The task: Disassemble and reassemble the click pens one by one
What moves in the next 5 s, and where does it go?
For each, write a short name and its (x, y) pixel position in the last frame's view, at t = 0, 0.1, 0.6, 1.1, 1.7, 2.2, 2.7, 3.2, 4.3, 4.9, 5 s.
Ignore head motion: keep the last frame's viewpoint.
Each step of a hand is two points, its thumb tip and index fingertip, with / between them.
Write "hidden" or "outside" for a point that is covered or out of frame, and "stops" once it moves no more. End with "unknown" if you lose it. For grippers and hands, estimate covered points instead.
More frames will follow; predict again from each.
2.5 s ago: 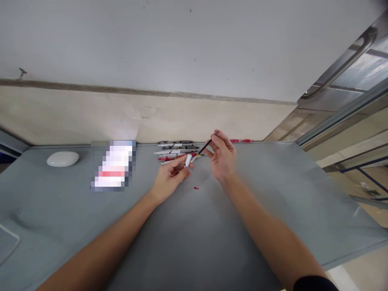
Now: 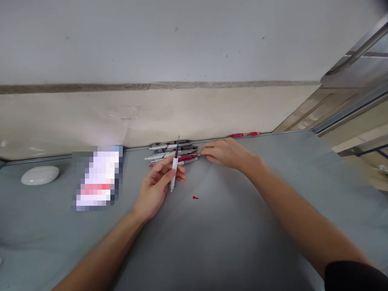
white click pen barrel: (174, 173) (174, 173) (176, 176) (176, 179) (183, 173) (180, 176) (180, 177) (181, 177) hidden (189, 181) (191, 178)
black ink refill: (177, 150) (178, 149) (175, 151) (173, 152) (193, 162) (195, 164) (195, 166) (195, 166) hidden hidden hidden
grey pen grip with metal tip: (202, 154) (204, 154) (206, 169) (207, 185) (216, 171) (223, 155) (217, 156) (212, 161) (209, 166) (207, 171) (207, 169)
left hand: (177, 169)/(177, 157) (177, 170)/(177, 157) (180, 175)/(177, 155) (181, 176)/(179, 157) (188, 181)/(196, 164) (182, 183)/(194, 164) (182, 184)/(194, 167) (182, 182)/(196, 164) unknown
right hand: (209, 155)/(201, 158) (210, 154)/(201, 158) (204, 160)/(199, 152) (206, 168)/(204, 160) (213, 157)/(217, 150) (224, 145)/(231, 141) (219, 148)/(226, 143) (213, 152)/(220, 147) (211, 156)/(214, 155) (212, 156)/(215, 157) (212, 155)/(216, 157)

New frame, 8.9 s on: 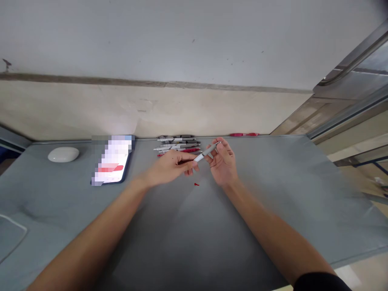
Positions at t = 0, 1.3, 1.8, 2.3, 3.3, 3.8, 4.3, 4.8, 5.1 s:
white click pen barrel: (194, 162) (189, 169) (192, 161) (193, 162) (193, 165) (193, 168) (192, 158) (197, 146) (214, 144)
grey pen grip with metal tip: (210, 150) (210, 153) (207, 150) (209, 151) (211, 151) (212, 154) (206, 137) (172, 139) (190, 149)
left hand: (199, 164)/(198, 172) (196, 166)/(198, 176) (195, 163)/(195, 171) (196, 165)/(195, 173) (198, 165)/(197, 174) (200, 168)/(197, 177) (200, 155)/(199, 158) (199, 143)/(196, 146) (200, 158)/(200, 156)
right hand: (217, 144)/(219, 141) (214, 146)/(217, 145) (212, 145)/(215, 146) (212, 144)/(217, 145) (215, 145)/(218, 146) (217, 147)/(220, 148) (217, 145)/(214, 142) (205, 152)/(204, 147) (223, 141)/(218, 142)

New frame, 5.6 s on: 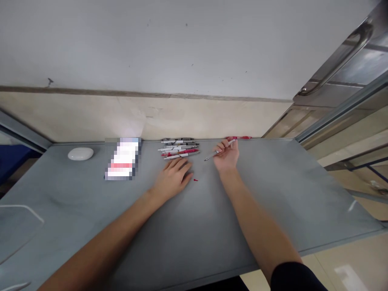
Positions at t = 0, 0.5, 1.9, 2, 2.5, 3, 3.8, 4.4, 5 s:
right hand: (234, 139)/(231, 140) (241, 147)/(236, 152) stops

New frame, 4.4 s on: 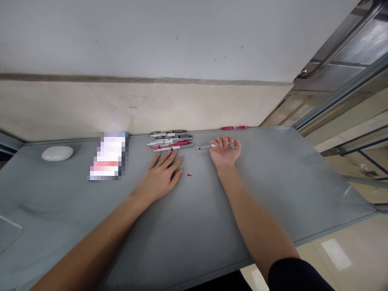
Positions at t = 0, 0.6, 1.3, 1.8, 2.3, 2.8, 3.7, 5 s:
white click pen barrel: (221, 145) (222, 143) (215, 146) (206, 149) (204, 150) (212, 146) (212, 129) (214, 130)
grey pen grip with metal tip: (204, 147) (204, 147) (195, 153) (187, 154) (184, 153) (194, 147) (196, 130) (198, 131)
left hand: (180, 170)/(183, 158) (180, 171)/(183, 158) (180, 163)/(182, 155) (181, 157)/(183, 155) (179, 158)/(181, 156) (183, 158)/(182, 144) (181, 157)/(183, 149) (175, 166)/(178, 158)
right hand: (235, 139)/(232, 143) (236, 138)/(231, 142) (233, 136)/(224, 144) (224, 135)/(216, 145) (194, 162)/(181, 156) (204, 148)/(197, 147) (205, 131)/(199, 131) (195, 163)/(189, 159)

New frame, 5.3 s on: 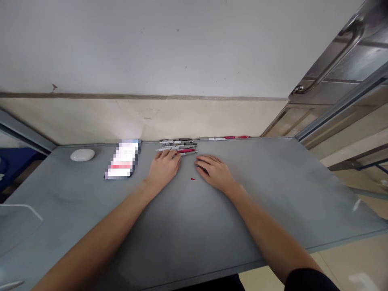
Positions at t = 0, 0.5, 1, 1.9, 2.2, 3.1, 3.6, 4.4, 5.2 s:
white click pen with grey grip: (181, 154) (182, 156) (183, 156) (190, 157) stops
left hand: (178, 159)/(183, 156) (177, 158)/(182, 157) (178, 158)/(184, 158) (189, 160)/(192, 163) (192, 161)/(194, 162) (190, 160)/(193, 160) (191, 160)/(193, 165) (192, 161)/(192, 160) (192, 162)/(192, 165)
right hand: (200, 167)/(195, 164) (200, 167)/(195, 164) (198, 166)/(193, 163) (199, 146)/(204, 146) (200, 143)/(205, 143) (200, 145)/(204, 146) (201, 145)/(203, 145) (202, 144)/(205, 145) (200, 146)/(202, 146)

